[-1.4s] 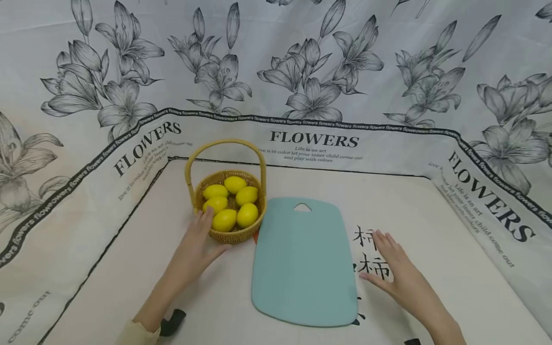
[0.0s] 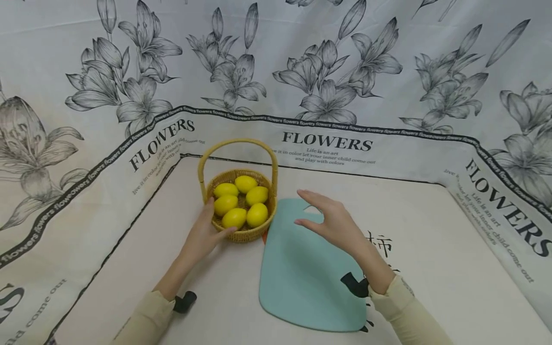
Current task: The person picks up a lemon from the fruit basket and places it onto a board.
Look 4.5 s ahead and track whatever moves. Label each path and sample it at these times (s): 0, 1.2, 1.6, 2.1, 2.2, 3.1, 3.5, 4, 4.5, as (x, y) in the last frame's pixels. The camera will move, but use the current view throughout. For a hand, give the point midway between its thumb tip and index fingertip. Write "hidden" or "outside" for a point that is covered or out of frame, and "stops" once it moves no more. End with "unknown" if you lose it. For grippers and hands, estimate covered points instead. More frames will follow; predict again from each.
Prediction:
right hand: (306, 207) (266, 197) (258, 201) (258, 209) (259, 210) (259, 215) stops

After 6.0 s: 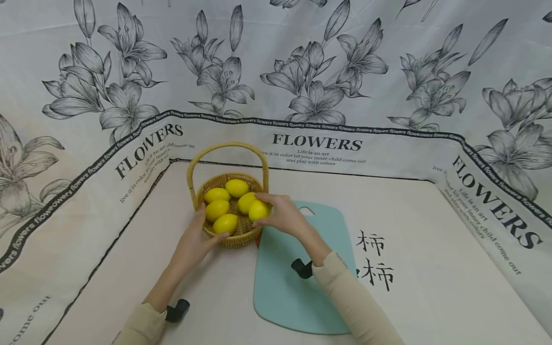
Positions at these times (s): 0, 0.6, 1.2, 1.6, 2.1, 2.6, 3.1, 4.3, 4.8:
yellow lemon: (258, 211) (273, 210) (281, 211) (282, 212) (280, 214) stops
right hand: (262, 209) (276, 209) (284, 210) stops

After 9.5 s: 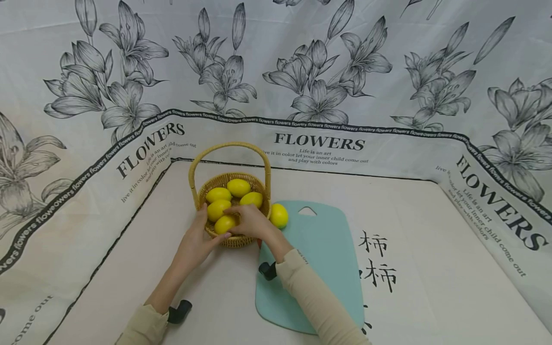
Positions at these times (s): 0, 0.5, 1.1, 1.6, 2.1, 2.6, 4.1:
yellow lemon: (225, 224) (225, 224) (225, 224) (225, 225) (226, 223) (229, 220) (257, 204)
right hand: (235, 221) (236, 223) (236, 222) (237, 221) (239, 220) (241, 216) (269, 203)

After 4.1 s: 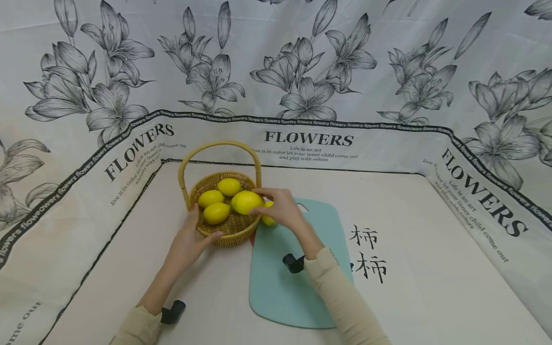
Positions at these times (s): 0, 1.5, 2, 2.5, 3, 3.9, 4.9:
yellow lemon: (248, 202) (281, 204) (289, 205) (297, 208) (298, 212) (297, 215) (295, 218)
right hand: (260, 201) (292, 202) (300, 202) (307, 207) (310, 210) stops

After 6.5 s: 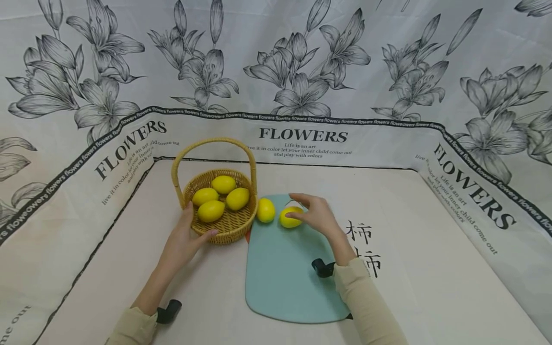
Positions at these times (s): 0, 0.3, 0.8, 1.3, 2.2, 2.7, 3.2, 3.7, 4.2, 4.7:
right hand: (296, 204) (292, 203) (283, 202) (271, 200) (254, 195) (240, 196) (231, 199) (224, 200) (221, 202) (216, 205)

